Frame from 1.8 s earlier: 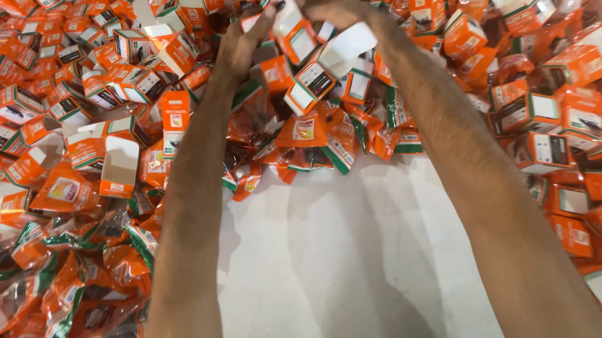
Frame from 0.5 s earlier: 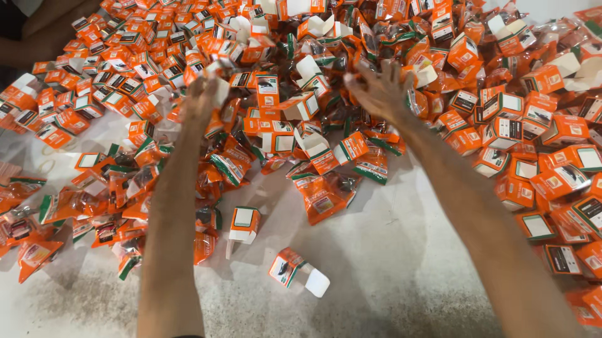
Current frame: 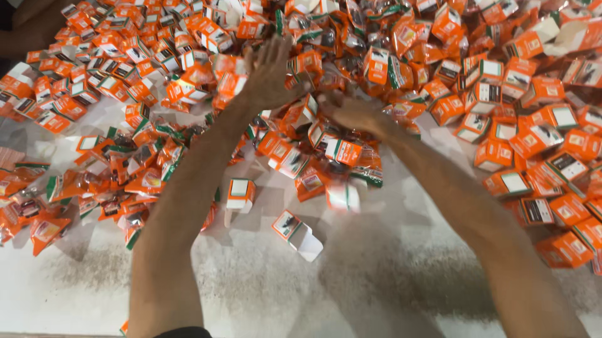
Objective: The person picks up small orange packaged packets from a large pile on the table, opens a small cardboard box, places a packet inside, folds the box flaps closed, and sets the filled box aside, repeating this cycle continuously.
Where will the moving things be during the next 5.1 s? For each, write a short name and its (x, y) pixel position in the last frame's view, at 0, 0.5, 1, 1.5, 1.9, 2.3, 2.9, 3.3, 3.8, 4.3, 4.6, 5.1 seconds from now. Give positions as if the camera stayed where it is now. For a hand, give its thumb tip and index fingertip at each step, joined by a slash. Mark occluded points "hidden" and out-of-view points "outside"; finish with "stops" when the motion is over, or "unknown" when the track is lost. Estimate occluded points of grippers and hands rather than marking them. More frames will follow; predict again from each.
small orange cardboard box: (292, 228) (291, 234) (307, 234) (362, 217) (347, 224) (355, 232) (345, 228) (338, 225) (339, 231) (350, 238) (346, 238) (469, 158)
small orange cardboard box: hidden (274, 188) (276, 228) stops
orange and green plastic packet: (312, 180) (312, 180) (312, 180) (312, 180) (309, 169) (345, 239) (349, 231) (339, 225) hidden hidden hidden hidden
small orange cardboard box: (342, 196) (365, 275) hidden hidden hidden hidden hidden hidden hidden hidden hidden hidden
left hand: (313, 83)/(291, 32) (292, 251)/(300, 216) (298, 223)/(294, 189) (329, 226)/(330, 192) (308, 181)/(308, 157) (337, 243)/(338, 239) (343, 225)/(340, 222) (335, 220)/(327, 212) (326, 217)/(328, 219) (341, 244)/(343, 223) (339, 250)/(341, 239) (337, 237)/(341, 219)
right hand: (319, 107)/(318, 84) (355, 267)/(346, 212) (360, 198)/(357, 177) (355, 230)/(365, 201) (347, 240)/(350, 206) (352, 240)/(351, 214) (344, 246)/(351, 212) (341, 243)/(353, 207) (344, 245)/(341, 223) (356, 247)/(357, 220) (354, 250)/(350, 228) (432, 180)/(420, 149)

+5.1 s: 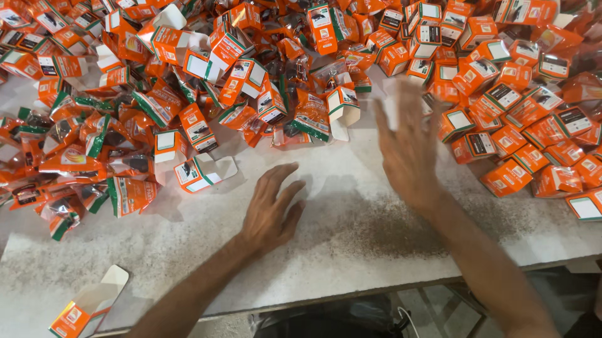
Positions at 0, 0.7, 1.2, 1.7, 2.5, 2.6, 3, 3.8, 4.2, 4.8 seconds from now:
small orange cardboard box: (342, 105) (327, 163) (326, 177) (320, 181) (317, 181) (317, 182) (320, 184) (381, 126) (396, 111) (396, 111)
small orange cardboard box: (197, 174) (197, 174) (197, 174) (197, 174) (197, 174) (197, 174) (197, 174) (192, 171) (350, 154) (328, 168)
orange and green plastic packet: (291, 136) (284, 155) (324, 178) (322, 180) (316, 176) hidden hidden hidden hidden hidden
orange and green plastic packet: (311, 115) (311, 115) (311, 115) (311, 115) (311, 115) (311, 115) (311, 115) (311, 115) (311, 115) (290, 144)
left hand: (300, 203)/(302, 183) (284, 166)/(286, 139) (315, 202)/(323, 181) (325, 202)/(324, 175) (308, 182)/(317, 173) (308, 178)/(315, 174) (319, 199)/(318, 175) (224, 185)/(211, 156) (322, 170)/(327, 139) (296, 161)/(292, 147)
right hand: (387, 136)/(372, 104) (320, 185)/(336, 141) (328, 200)/(332, 167) (323, 203)/(328, 164) (328, 200)/(324, 176) (329, 200)/(324, 177) (329, 200)/(334, 174) (350, 167)/(360, 142) (340, 174)/(349, 144) (326, 194)/(336, 158)

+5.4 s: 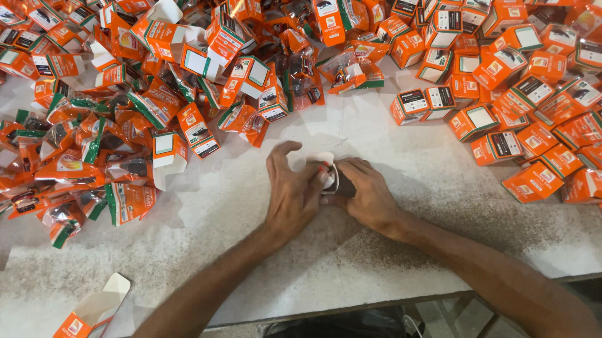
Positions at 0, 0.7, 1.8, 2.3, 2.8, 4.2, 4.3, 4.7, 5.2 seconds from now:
small orange cardboard box: (326, 178) (322, 179) (325, 181) (343, 151) (380, 90) stops
small orange cardboard box: (244, 81) (244, 81) (244, 81) (244, 81) (343, 163) (324, 173) (323, 173) (321, 173) (329, 174)
orange and green plastic packet: (245, 122) (245, 122) (245, 122) (245, 122) (245, 122) (321, 169) (323, 169) (321, 167) hidden
left hand: (323, 180)/(320, 164) (309, 172)/(317, 173) (319, 199)/(323, 188) (298, 167)/(300, 148) (311, 148)/(324, 131) (321, 172)/(310, 150) (324, 167)/(312, 145) (316, 168)/(317, 165) (321, 173)/(328, 156)
right hand: (326, 201)/(330, 163) (330, 197)/(328, 172) (328, 199)/(341, 170) (346, 166)/(361, 129) (338, 177)/(349, 136) (324, 196)/(329, 157) (324, 195)/(334, 150) (327, 193)/(326, 160) (331, 191)/(336, 164)

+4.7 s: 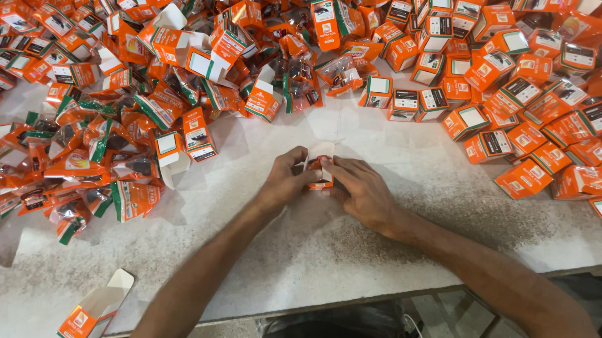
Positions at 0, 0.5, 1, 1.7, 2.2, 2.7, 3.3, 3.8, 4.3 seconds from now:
small orange cardboard box: (320, 173) (327, 174) (330, 174) (327, 176) (450, 51) stops
small orange cardboard box: (262, 100) (262, 100) (262, 100) (262, 100) (271, 75) (344, 153) (332, 166) (334, 166) (322, 167)
orange and green plastic packet: (301, 91) (301, 91) (301, 91) (301, 91) (301, 91) (308, 97) (315, 179) (332, 172) (324, 169)
left hand: (315, 169)/(316, 166) (320, 173)/(326, 157) (322, 185)/(324, 175) (319, 192)/(322, 187) (286, 99)/(260, 69) (303, 112)/(304, 89) (312, 185)/(301, 182) (329, 184)/(326, 161) (323, 168)/(320, 164)
right hand: (326, 193)/(325, 161) (330, 192)/(334, 165) (327, 191)/(340, 163) (329, 195)/(330, 159) (341, 162)/(357, 120) (335, 174)/(342, 144) (331, 191)/(332, 162) (325, 192)/(327, 161) (326, 195)/(336, 153)

